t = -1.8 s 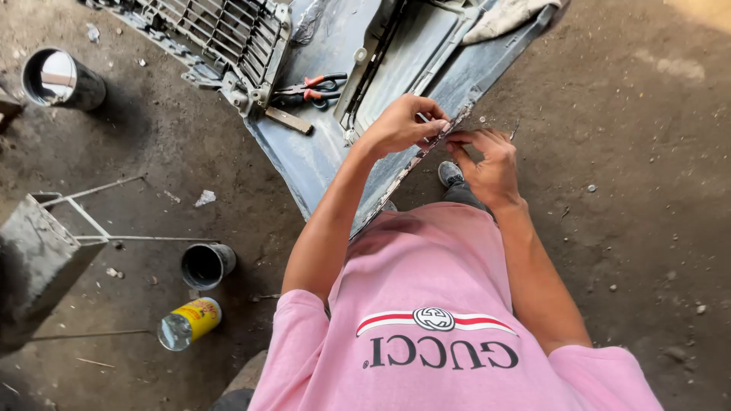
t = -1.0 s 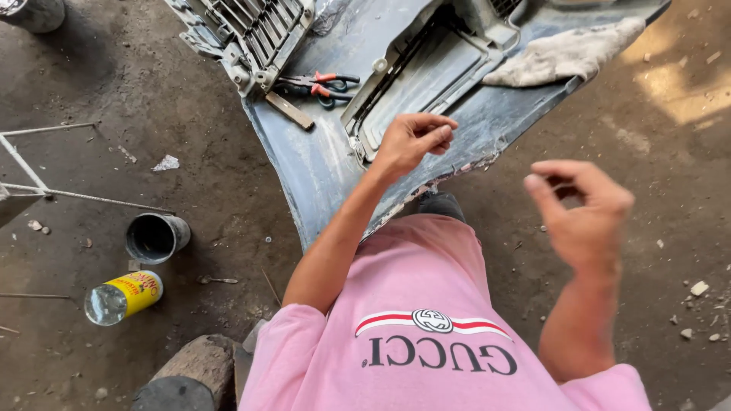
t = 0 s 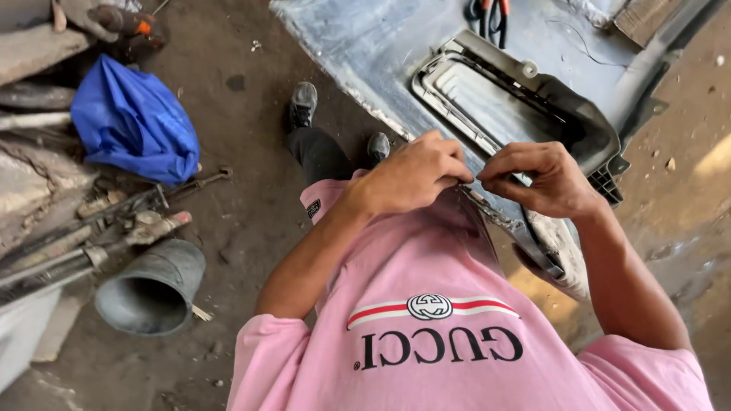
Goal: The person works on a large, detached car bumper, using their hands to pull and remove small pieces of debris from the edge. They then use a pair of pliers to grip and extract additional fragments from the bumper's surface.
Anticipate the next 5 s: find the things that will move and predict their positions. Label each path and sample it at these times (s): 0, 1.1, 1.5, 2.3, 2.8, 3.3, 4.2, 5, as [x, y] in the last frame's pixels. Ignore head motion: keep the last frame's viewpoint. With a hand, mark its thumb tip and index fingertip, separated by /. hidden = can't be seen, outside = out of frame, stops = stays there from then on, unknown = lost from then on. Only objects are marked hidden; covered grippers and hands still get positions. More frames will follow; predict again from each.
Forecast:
left hand: [454, 184]/[468, 182] [456, 183]/[467, 177] [457, 180]/[462, 172] [451, 174]/[458, 162] [449, 175]/[452, 167] [447, 175]/[449, 167] [455, 173]/[452, 158] [455, 176]/[455, 167]
right hand: [491, 185]/[484, 175] [492, 192]/[478, 181] [489, 188]/[478, 179] [493, 182]/[483, 174] [489, 182]/[476, 174] [488, 183]/[476, 174] [484, 176]/[482, 174] [496, 179]/[487, 159]

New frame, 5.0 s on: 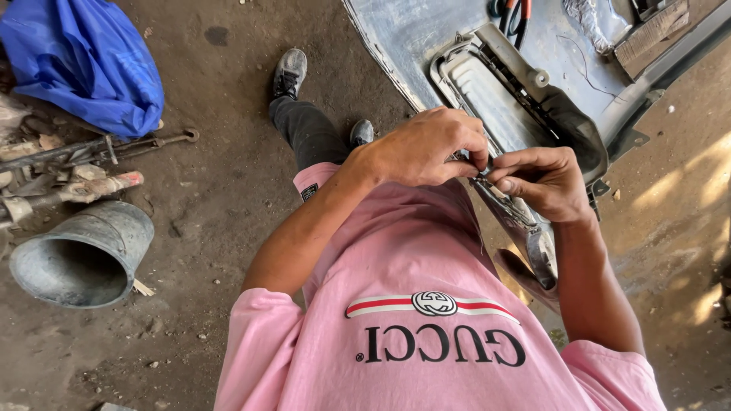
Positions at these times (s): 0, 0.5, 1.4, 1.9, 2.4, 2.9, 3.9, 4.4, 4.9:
short thin metal wire: [485, 175] [485, 200] [502, 207] [532, 187] [538, 174] [531, 181] [560, 185] [563, 195] [554, 190]
left hand: [475, 177]/[477, 169] [497, 179]/[494, 172] [515, 209]/[515, 204] [533, 184]/[534, 176] [526, 175]/[533, 169] [523, 188]/[527, 180] [555, 180]/[565, 183] [570, 179]/[578, 198] [556, 170]/[563, 192]
right hand: [502, 187]/[497, 165] [513, 175]/[514, 155] [490, 215]/[493, 202] [488, 217]/[519, 190] [499, 228]/[541, 185] [535, 194]/[536, 180] [551, 188]/[558, 194] [558, 192]/[560, 201] [545, 193]/[556, 199]

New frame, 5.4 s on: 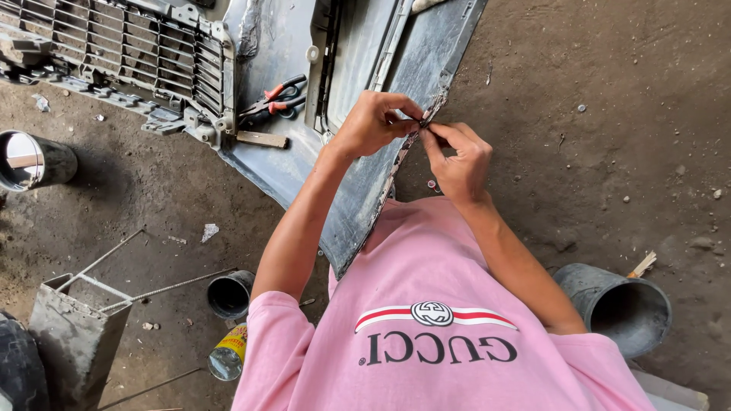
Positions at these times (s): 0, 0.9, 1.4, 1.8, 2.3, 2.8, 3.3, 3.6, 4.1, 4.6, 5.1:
left hand: [413, 125]/[420, 115] [409, 136]/[422, 123] [421, 154]/[423, 129] [421, 136]/[417, 131] [417, 130]/[412, 126] [418, 124]/[414, 120] [422, 124]/[421, 122] [425, 132]/[424, 127] [421, 132]/[422, 123] [416, 140]/[420, 132] [419, 134]/[419, 129]
right hand: [424, 132]/[430, 124] [430, 125]/[435, 121] [424, 127]/[428, 125] [433, 127]/[434, 128] [435, 132]/[435, 127] [436, 137]/[435, 130] [427, 135]/[430, 127] [425, 133]/[430, 126] [432, 122]/[432, 133] [444, 125]/[432, 136] [442, 124]/[438, 130]

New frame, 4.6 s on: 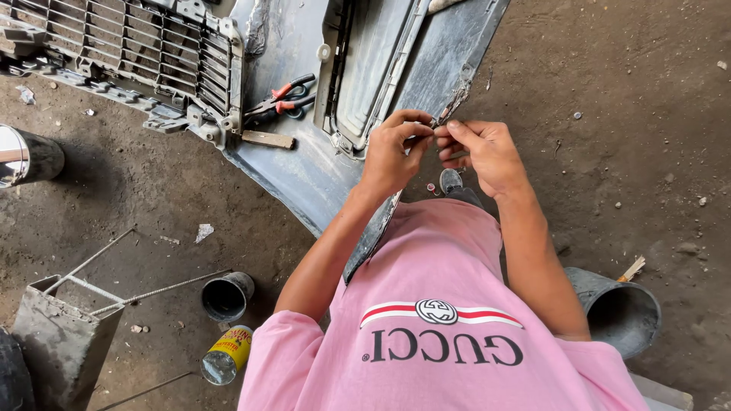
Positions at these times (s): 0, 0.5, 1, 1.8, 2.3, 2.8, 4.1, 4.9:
short thin metal wire: [436, 129] [439, 128] [444, 130] [434, 134] [440, 131] hidden hidden [434, 145]
left hand: [427, 140]/[431, 132] [430, 133]/[430, 129] [428, 130]/[432, 123] [427, 127]/[429, 121] [436, 132]/[433, 121] [435, 126]/[425, 121] [418, 128]/[418, 121] [420, 120]/[418, 123]
right hand: [455, 124]/[442, 135] [454, 124]/[449, 130] [454, 131]/[456, 141] [444, 136]/[441, 140] [446, 142]/[447, 158] [429, 124]/[438, 124] [446, 126]/[452, 127] [454, 133]/[452, 130]

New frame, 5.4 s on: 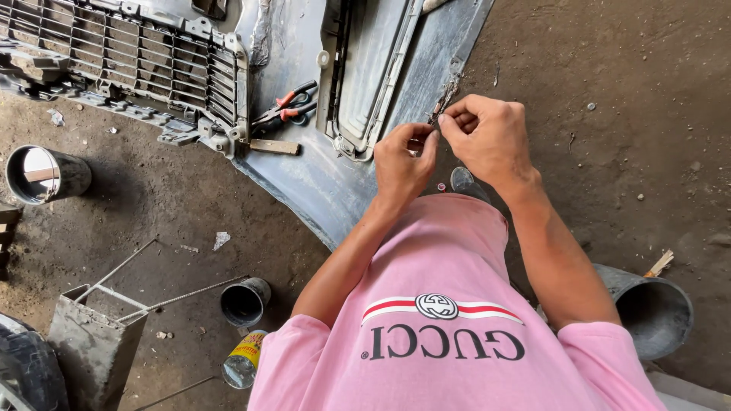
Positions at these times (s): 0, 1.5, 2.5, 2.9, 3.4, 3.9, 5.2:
short thin metal wire: [435, 127] [438, 130] [438, 125] [436, 127] [438, 134] [441, 140] [440, 129]
left hand: [435, 132]/[431, 127] [438, 132]/[440, 118] [424, 130]/[426, 136] [425, 121]/[424, 128] [447, 131]/[436, 132] [433, 147]/[437, 142] [435, 134]/[433, 137]
right hand: [443, 115]/[448, 113] [437, 137]/[439, 123] [450, 119]/[458, 116] [441, 128]/[444, 134] [446, 131]/[435, 139] [447, 120]/[453, 132] [454, 128]/[448, 122]

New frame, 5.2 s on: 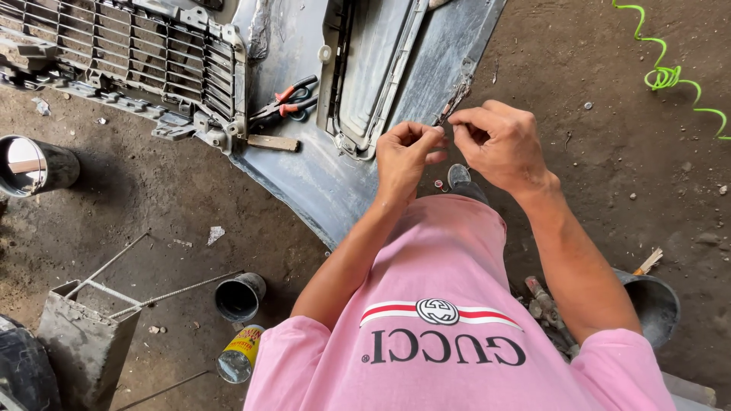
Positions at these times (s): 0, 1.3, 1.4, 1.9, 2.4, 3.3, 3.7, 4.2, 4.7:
short thin metal wire: [444, 126] hidden hidden [438, 135] [440, 124] [444, 128] [423, 134] [397, 133] [391, 139]
left hand: [438, 130]/[436, 133] [456, 131]/[457, 125] [457, 135]/[457, 128] [437, 142]/[426, 126] [426, 131]/[428, 125] [441, 132]/[439, 128] [416, 125]/[418, 122] [396, 136]/[389, 127] [389, 141]/[386, 131]
right hand: [459, 124]/[453, 119] [439, 142]/[439, 136] [439, 141]/[439, 141] [449, 133]/[453, 124] [450, 123]/[457, 121] [442, 128]/[434, 140] [435, 129]/[428, 136] [408, 140]/[395, 138] [403, 145]/[385, 146]

